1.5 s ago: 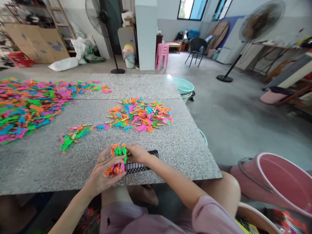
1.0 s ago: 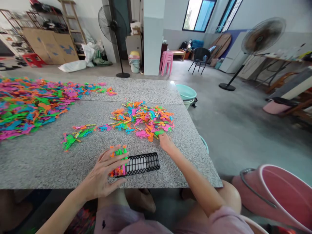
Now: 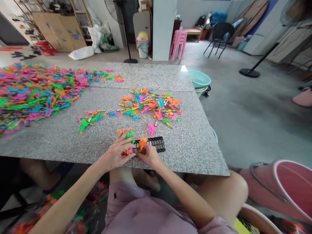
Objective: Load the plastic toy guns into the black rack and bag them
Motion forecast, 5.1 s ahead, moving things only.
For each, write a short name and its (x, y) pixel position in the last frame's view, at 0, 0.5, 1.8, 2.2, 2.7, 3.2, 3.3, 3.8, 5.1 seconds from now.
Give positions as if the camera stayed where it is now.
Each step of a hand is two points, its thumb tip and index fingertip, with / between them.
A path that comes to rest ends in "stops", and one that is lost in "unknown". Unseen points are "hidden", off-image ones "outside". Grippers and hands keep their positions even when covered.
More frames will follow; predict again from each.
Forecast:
orange toy guns: (143, 142) hidden (132, 149) (132, 149) hidden hidden hidden hidden hidden
pink toy guns: (152, 129) (152, 129) (136, 138) (136, 142) hidden hidden hidden hidden hidden
green and pink toy guns: (167, 122) (167, 122) (167, 122) (166, 123) (147, 147) (137, 145) (137, 145) (137, 145) hidden
pink and orange toy guns: hidden hidden hidden hidden (159, 124) (159, 124) (159, 124) (153, 132) (137, 137)
left hand: (133, 152)/(136, 148) (135, 153)/(138, 142) (133, 149)/(137, 145) (135, 150)/(138, 143) (135, 151)/(139, 145) (140, 151)/(140, 144) (140, 151)/(140, 144) (138, 152)/(138, 144) (135, 151)/(138, 144)

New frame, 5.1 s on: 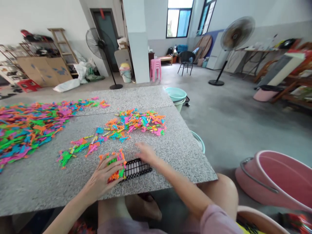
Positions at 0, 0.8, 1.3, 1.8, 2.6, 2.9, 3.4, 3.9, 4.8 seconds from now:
black plastic rack: (132, 169) (129, 166) (126, 167) (127, 169) (125, 169) stops
pink and green toy guns: (158, 132) (159, 137) (131, 166) (123, 166) hidden hidden hidden hidden hidden
orange and green toy guns: hidden hidden hidden hidden (156, 142) (133, 155) (121, 157) stops
pink toy guns: hidden hidden hidden hidden (150, 140) (150, 140) (150, 140) (154, 149) (152, 171)
left hand: (122, 173)/(125, 165) (120, 171)/(125, 165) (120, 172)/(126, 164) (125, 172)/(126, 166) (120, 176)/(124, 168) (118, 177)/(122, 169) (119, 175)/(123, 170) (118, 175)/(123, 167) (143, 163)/(144, 164)
right hand: (144, 143)/(141, 137) (160, 144)/(161, 142) (128, 174)/(130, 175) (134, 163)/(133, 158) (161, 144)/(159, 147) (130, 162)/(130, 159) (122, 162)/(121, 159) (160, 153)/(158, 152) (164, 183)/(163, 174)

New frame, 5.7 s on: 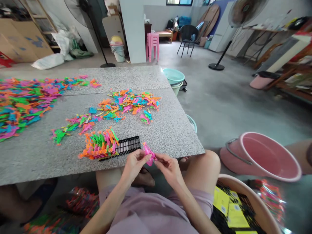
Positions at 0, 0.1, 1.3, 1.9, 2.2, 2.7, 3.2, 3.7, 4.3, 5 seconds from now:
pink toy guns: (149, 155) (148, 153) (121, 146) (121, 144) (118, 147) (116, 145) hidden hidden hidden hidden
blue and green toy guns: (147, 116) (147, 116) (147, 116) (147, 116) (147, 116) (147, 116) (147, 117) (147, 119) (119, 138) (116, 134)
left hand: (153, 155)/(148, 158) (151, 153)/(148, 155) (117, 144)/(121, 140) (114, 146)/(121, 140) (115, 146)/(122, 138) (119, 147)/(119, 148) (117, 149)/(120, 148) (116, 148)/(120, 147) (115, 147)/(118, 148) (118, 148)/(118, 150)
right hand: (154, 162)/(151, 155) (153, 161)/(150, 156) (121, 153)/(122, 152) (122, 154)/(123, 154) (122, 153)/(122, 152) (148, 122)/(146, 122) (151, 115)/(146, 115) (143, 127)/(144, 126) (122, 142)/(118, 136) (117, 140)/(114, 137)

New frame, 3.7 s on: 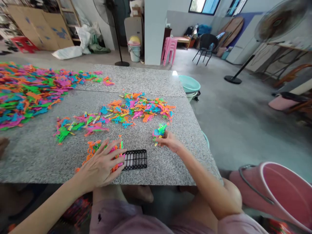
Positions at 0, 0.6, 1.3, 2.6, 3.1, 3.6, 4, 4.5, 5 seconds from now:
black plastic rack: (130, 160) (128, 163) (128, 163) (128, 162) (137, 156) (130, 163) (133, 159) (132, 160) (131, 163)
blue and green toy guns: (160, 132) (125, 148) (122, 142) hidden hidden hidden hidden hidden hidden
green and pink toy guns: hidden hidden hidden (143, 150) (128, 162) (126, 156) (124, 150) hidden hidden
pink and green toy guns: hidden (158, 138) (158, 138) (158, 138) (158, 138) (158, 138) (156, 132) (158, 136) (132, 148)
left hand: (122, 165)/(127, 162) (121, 163)/(124, 164) (124, 164)/(124, 166) (123, 166)/(126, 164) (124, 168)/(134, 155) (125, 165)/(131, 158) stops
right hand: (154, 139)/(155, 138) (128, 152)/(124, 144) (122, 149)/(119, 145) (134, 163)/(134, 161) (127, 168)/(127, 166) unknown

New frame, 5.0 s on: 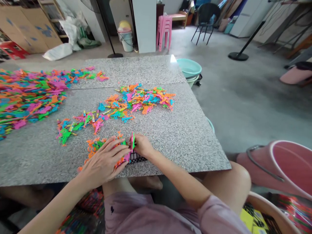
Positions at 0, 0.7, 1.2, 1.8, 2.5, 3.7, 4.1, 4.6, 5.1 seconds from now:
pink and green toy guns: (133, 142) (128, 142) (126, 141) (126, 141) (126, 141) hidden hidden hidden hidden
orange and pink toy guns: hidden hidden hidden (156, 127) (164, 131) (127, 160) (129, 157) (129, 157) hidden
blue and orange toy guns: hidden hidden hidden hidden hidden hidden (170, 111) (163, 125) (169, 132)
left hand: (126, 159)/(131, 151) (127, 160)/(133, 153) (127, 159)/(133, 151) (128, 159)/(134, 152) (128, 160)/(133, 152) (132, 162)/(134, 152) stops
right hand: (132, 146)/(129, 144) (130, 143)/(128, 142) (141, 128)/(135, 125) (168, 127)/(158, 126) (164, 143)/(164, 138) (139, 153)/(137, 147) (170, 121)/(166, 119) (155, 119)/(153, 122) (170, 142)/(169, 138)

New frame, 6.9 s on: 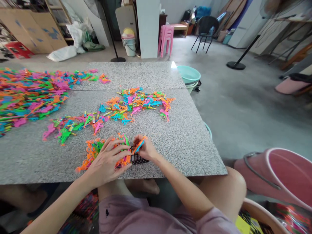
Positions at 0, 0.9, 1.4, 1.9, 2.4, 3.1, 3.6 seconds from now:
black plastic rack: (136, 157) (135, 158) (136, 154) (135, 157) (141, 151) (136, 154) (138, 153)
pink and green toy guns: (164, 114) (164, 114) (164, 114) (153, 147) (135, 157) (133, 156) (132, 154)
orange and pink toy guns: (166, 105) (166, 105) (166, 105) (166, 105) (166, 105) (166, 105) (154, 126)
left hand: (130, 163)/(132, 155) (131, 162)/(134, 154) (130, 163)/(134, 153) (131, 163)/(134, 154) (131, 164)/(138, 150) stops

